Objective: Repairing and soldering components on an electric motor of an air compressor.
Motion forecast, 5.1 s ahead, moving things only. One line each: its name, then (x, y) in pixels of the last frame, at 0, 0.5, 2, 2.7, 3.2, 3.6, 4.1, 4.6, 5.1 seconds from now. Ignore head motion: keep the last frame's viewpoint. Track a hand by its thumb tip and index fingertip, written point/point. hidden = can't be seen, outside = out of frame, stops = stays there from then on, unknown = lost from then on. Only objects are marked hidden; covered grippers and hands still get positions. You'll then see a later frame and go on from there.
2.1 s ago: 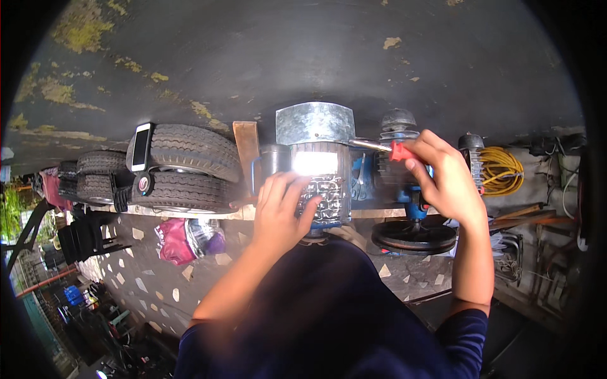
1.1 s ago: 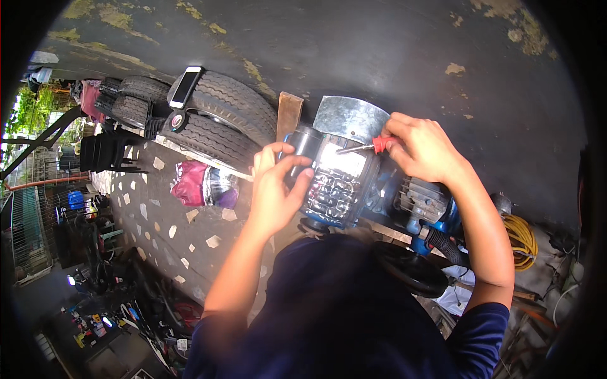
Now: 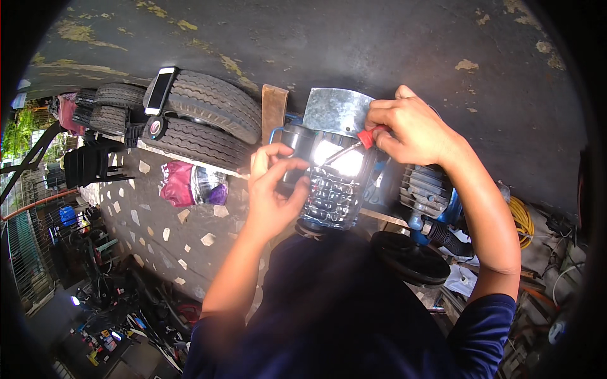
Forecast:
red-handled soldering iron: (364, 140) (368, 141) (413, 152) (434, 167) (442, 201) (434, 206) (430, 202) (430, 186) (414, 204)
left hand: (300, 179)/(303, 165) (300, 180)/(303, 165) (310, 173)/(309, 170) (312, 185)/(312, 169) (327, 191)/(329, 161) (322, 173)/(326, 160) (326, 169)/(330, 161) (328, 165)/(329, 161) (316, 175)/(318, 162)
right hand: (387, 136)/(381, 133) (386, 137)/(385, 135) (436, 158)/(432, 148) (452, 181)/(451, 169) (456, 213)/(457, 203) (446, 217)/(447, 209) (440, 212)/(443, 206) (443, 197)/(444, 188) (423, 222)/(428, 212)

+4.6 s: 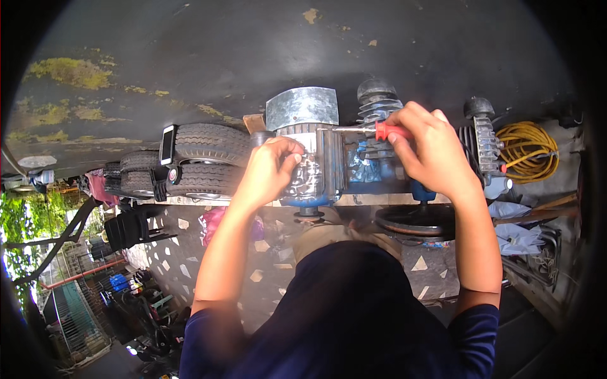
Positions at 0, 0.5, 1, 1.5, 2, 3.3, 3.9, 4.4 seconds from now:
red-handled soldering iron: (379, 131) (368, 152) (371, 155) (408, 178) (462, 218) (410, 299) (380, 295) (353, 211)
left hand: (296, 156)/(298, 153) (285, 166)/(282, 155) (303, 167)/(304, 158) (317, 185)/(305, 146) (325, 197)/(315, 144) (319, 139)/(287, 110) (320, 161)/(297, 115) (318, 189)/(320, 172)
right hand: (398, 134)/(395, 126) (386, 165)/(383, 152) (384, 168)/(386, 157) (413, 195)/(420, 186) (464, 235)/(475, 226) (400, 307)/(408, 298) (376, 304)/(385, 299) (354, 223)/(357, 214)

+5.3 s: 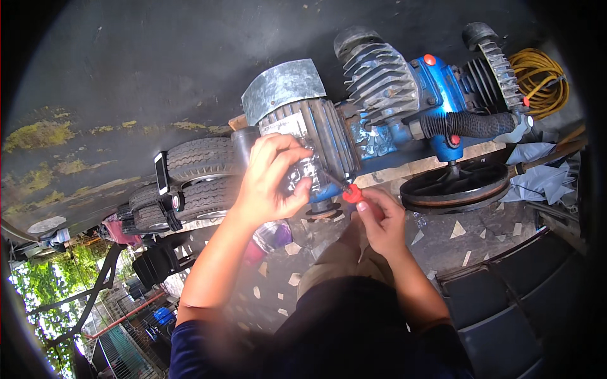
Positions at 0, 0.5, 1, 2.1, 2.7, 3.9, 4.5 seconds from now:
red-handled soldering iron: (351, 192) (353, 198) (355, 204) (373, 219) (381, 220) (346, 182) (346, 175)
left hand: (305, 180)/(306, 152) (306, 178)/(306, 151) (305, 178)/(310, 153) (298, 180)/(311, 176) (298, 166)/(310, 163) (297, 164)/(293, 142) (294, 145)/(306, 133)
right hand: (360, 202)/(361, 192) (361, 208)/(362, 196) (363, 213)/(366, 202) (382, 227)/(383, 220) (388, 229)/(389, 221) (355, 193)/(355, 183) (357, 184)/(356, 175)

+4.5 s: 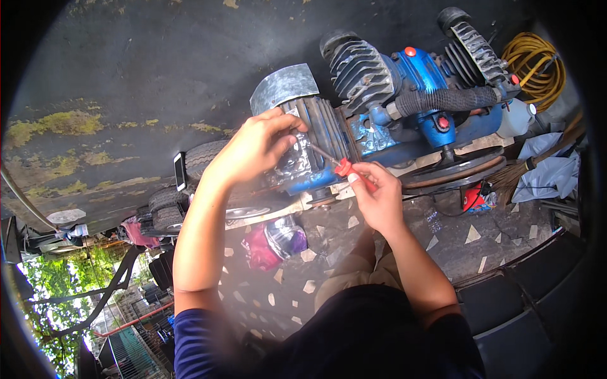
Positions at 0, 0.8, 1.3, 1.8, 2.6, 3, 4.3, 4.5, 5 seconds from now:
red-handled soldering iron: (342, 167) (343, 174) (345, 180) (360, 197) (388, 208) (402, 204) (408, 237) (414, 238) (419, 231)
left hand: (291, 138)/(301, 127) (290, 139)/(300, 128) (291, 139)/(302, 129) (295, 145)/(301, 140) (289, 131)/(306, 115) (276, 166)/(272, 156) (300, 157)/(295, 135) (296, 156)/(286, 132) (308, 175)/(270, 119)
right hand: (353, 175)/(352, 167) (353, 182)/(352, 174) (355, 190)/(353, 183) (369, 204)/(370, 196) (393, 218)/(392, 211) (406, 216)/(404, 205) (401, 246)/(409, 238) (408, 248)/(415, 239) (412, 239)/(419, 230)

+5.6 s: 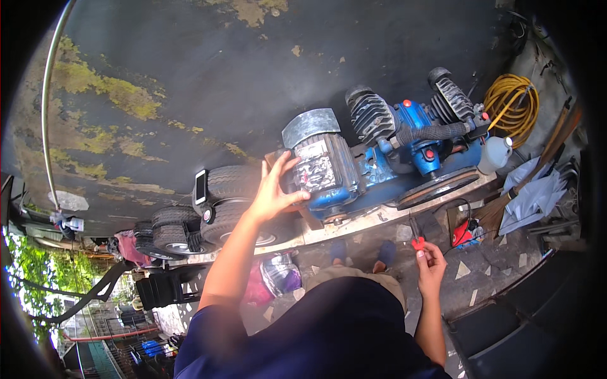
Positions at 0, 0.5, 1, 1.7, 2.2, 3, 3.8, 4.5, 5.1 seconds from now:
red-handled soldering iron: (418, 243) (426, 249) (429, 252) (343, 179) (360, 163) (391, 197) (352, 169) (331, 117) (325, 122)
left hand: (310, 198)/(288, 150) (294, 174)/(290, 165) (298, 171)/(294, 162) (313, 171)/(315, 164) (315, 171)/(316, 165) (305, 167)/(307, 164) (305, 171)/(300, 166) (314, 172)/(308, 171) (317, 169)/(309, 173)
right hand: (419, 250)/(422, 242) (427, 257)/(429, 249) (427, 260)/(431, 253) (352, 190)/(352, 179) (373, 184)/(373, 164) (379, 250)/(402, 206) (357, 175)/(361, 163) (328, 111)/(334, 108) (322, 118)/(322, 113)

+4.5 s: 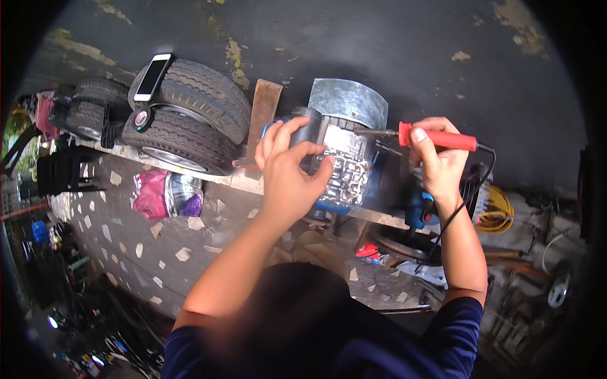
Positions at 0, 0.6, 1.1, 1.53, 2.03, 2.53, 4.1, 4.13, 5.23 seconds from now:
red-handled soldering iron: (406, 135) (394, 130) (390, 130) (390, 130) (388, 130) hidden (390, 130) stops
right hand: (413, 129)/(415, 127) (396, 125)/(399, 118) (393, 128)/(397, 119) stops

